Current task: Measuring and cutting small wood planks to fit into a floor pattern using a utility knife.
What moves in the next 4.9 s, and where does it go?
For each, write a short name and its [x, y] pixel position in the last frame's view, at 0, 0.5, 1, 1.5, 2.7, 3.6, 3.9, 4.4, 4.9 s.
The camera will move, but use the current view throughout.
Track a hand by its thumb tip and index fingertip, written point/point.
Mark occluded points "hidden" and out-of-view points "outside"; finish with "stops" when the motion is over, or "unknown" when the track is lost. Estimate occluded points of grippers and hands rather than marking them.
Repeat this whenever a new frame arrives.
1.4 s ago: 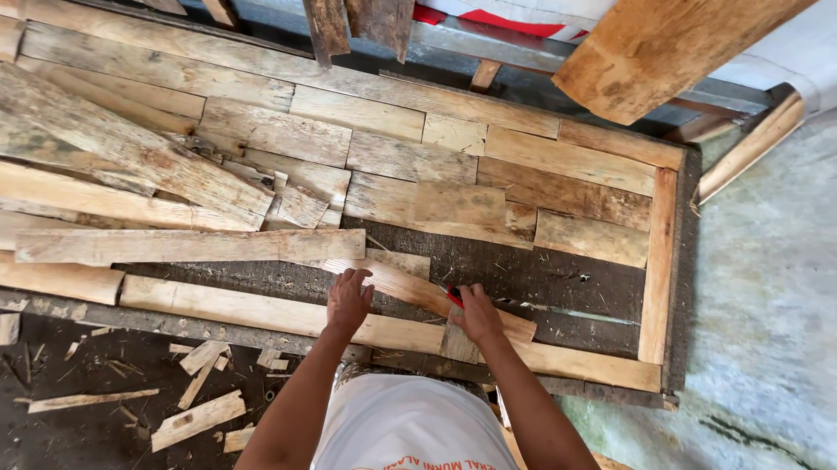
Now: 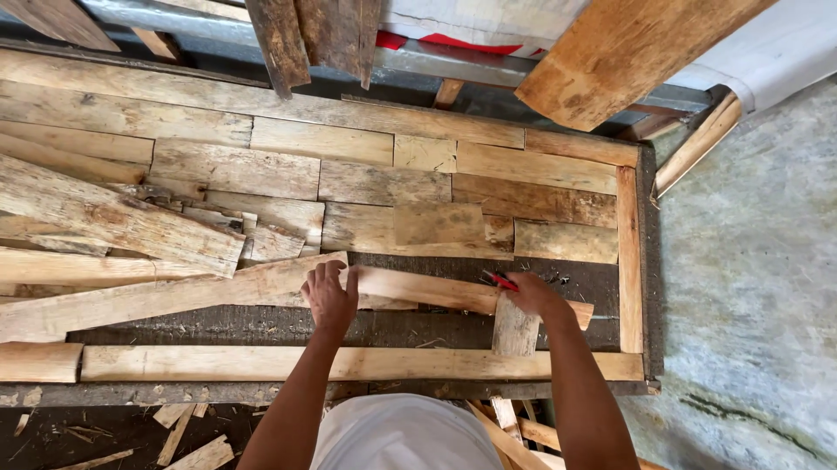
red utility knife: [502, 281] [473, 196] [455, 173] [483, 211] [496, 214] [473, 303] [483, 250] [481, 237] [460, 174]
long narrow pinkish wood strip: [458, 295] [438, 206] [425, 185] [419, 180] [419, 186] [419, 292] [404, 291] stops
small grey-brown wood piece: [515, 326] [479, 239] [465, 213] [460, 212] [491, 217] [457, 312] stops
left hand: [356, 268]/[340, 268] [364, 254]/[355, 251] [370, 257]/[361, 253] [392, 237]/[379, 229] [412, 202]/[411, 172] [410, 288]/[405, 258] [396, 241]/[385, 226] [391, 239]/[379, 229] [398, 198]/[387, 174]
right hand: [503, 293]/[502, 292] [467, 206]/[471, 201] [451, 181]/[456, 180] [465, 214]/[481, 221] [473, 218]/[516, 205] [452, 307]/[489, 284] [478, 250]/[480, 251] [471, 237]/[475, 234] [453, 172]/[455, 167]

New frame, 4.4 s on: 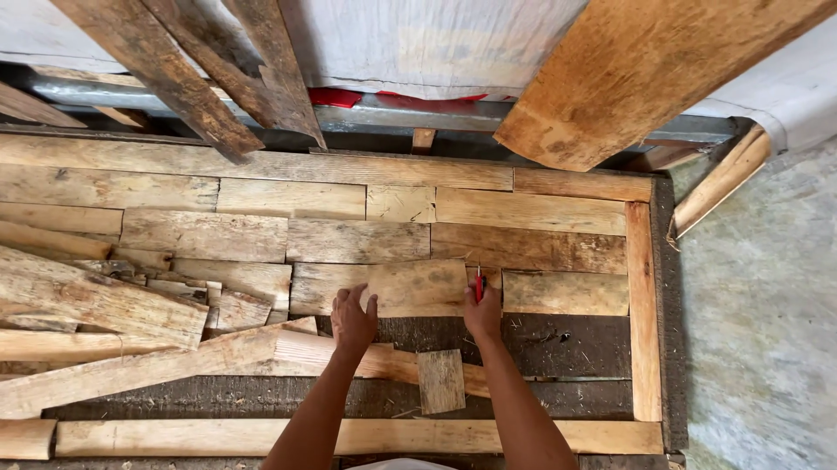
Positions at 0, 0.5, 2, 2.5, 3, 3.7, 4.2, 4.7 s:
red utility knife: [479, 286] [450, 220] [491, 285] [468, 354] [455, 275] [376, 219] stops
small pale yellow wood piece: [400, 204] [400, 204] [450, 255] [413, 352] stops
left hand: [373, 296]/[362, 284] [382, 249]/[370, 224] [355, 262]/[354, 251] [364, 291]/[359, 282] [370, 276]/[361, 259] [362, 237]/[350, 215] stops
right hand: [467, 286]/[473, 281] [441, 220]/[446, 212] [475, 286]/[472, 294] [455, 360]/[450, 363] [443, 280]/[456, 278] [388, 237]/[386, 213] stops

